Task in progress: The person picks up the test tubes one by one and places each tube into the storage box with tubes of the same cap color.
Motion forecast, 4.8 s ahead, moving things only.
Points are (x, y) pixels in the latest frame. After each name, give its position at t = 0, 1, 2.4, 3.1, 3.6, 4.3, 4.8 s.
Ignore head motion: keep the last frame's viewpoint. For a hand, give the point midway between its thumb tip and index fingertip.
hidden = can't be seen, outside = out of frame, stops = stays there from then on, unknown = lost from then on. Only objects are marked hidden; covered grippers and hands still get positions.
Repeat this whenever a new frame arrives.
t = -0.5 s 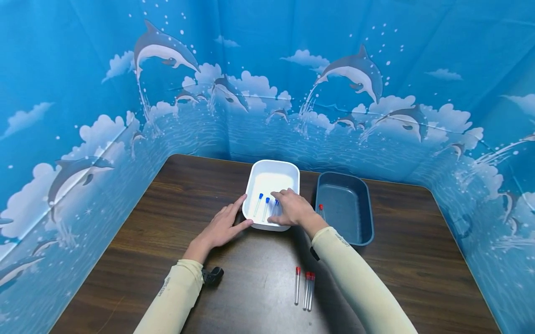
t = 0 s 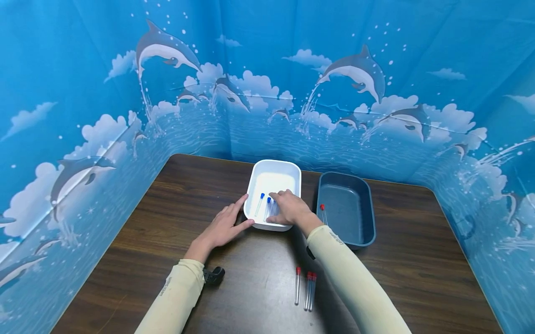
right hand: (262, 207) (260, 207) (260, 206) (262, 206) (265, 207) (271, 210) (295, 215)

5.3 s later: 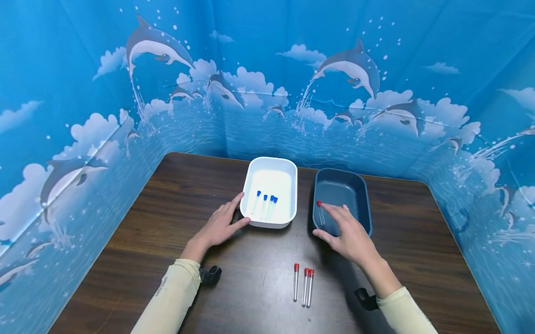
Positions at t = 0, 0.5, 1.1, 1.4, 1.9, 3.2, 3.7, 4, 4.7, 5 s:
left hand: (240, 206) (240, 206) (240, 206) (240, 206) (239, 206) (239, 205) (236, 212) (237, 224) (266, 260) (279, 268)
right hand: (312, 219) (340, 226) (362, 232) stops

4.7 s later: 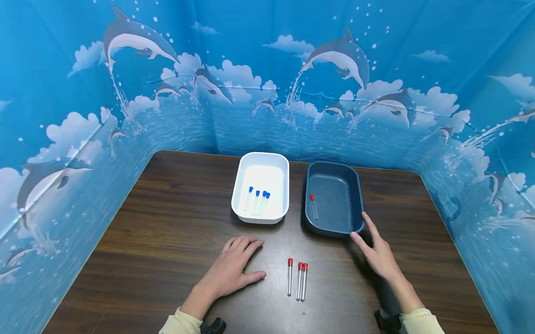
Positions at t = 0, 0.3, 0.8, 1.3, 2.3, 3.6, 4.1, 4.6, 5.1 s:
red-capped test tube: (289, 276) (289, 276) (289, 276) (291, 278) (283, 274) (293, 239) (302, 229) (311, 219) (321, 211)
left hand: (258, 257) (272, 265) (290, 276) (295, 279) (288, 272) (297, 238) (304, 227) (315, 219) (325, 211)

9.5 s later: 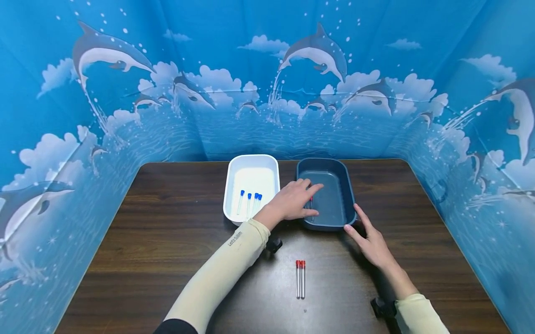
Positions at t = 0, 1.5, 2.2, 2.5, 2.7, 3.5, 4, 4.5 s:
red-capped test tube: (298, 279) (298, 279) (298, 279) (298, 279) (297, 279) (293, 275) (296, 260) (297, 237)
left hand: (316, 200) (299, 276) (301, 279) (301, 279) (300, 280) (297, 273) (297, 259) (298, 237)

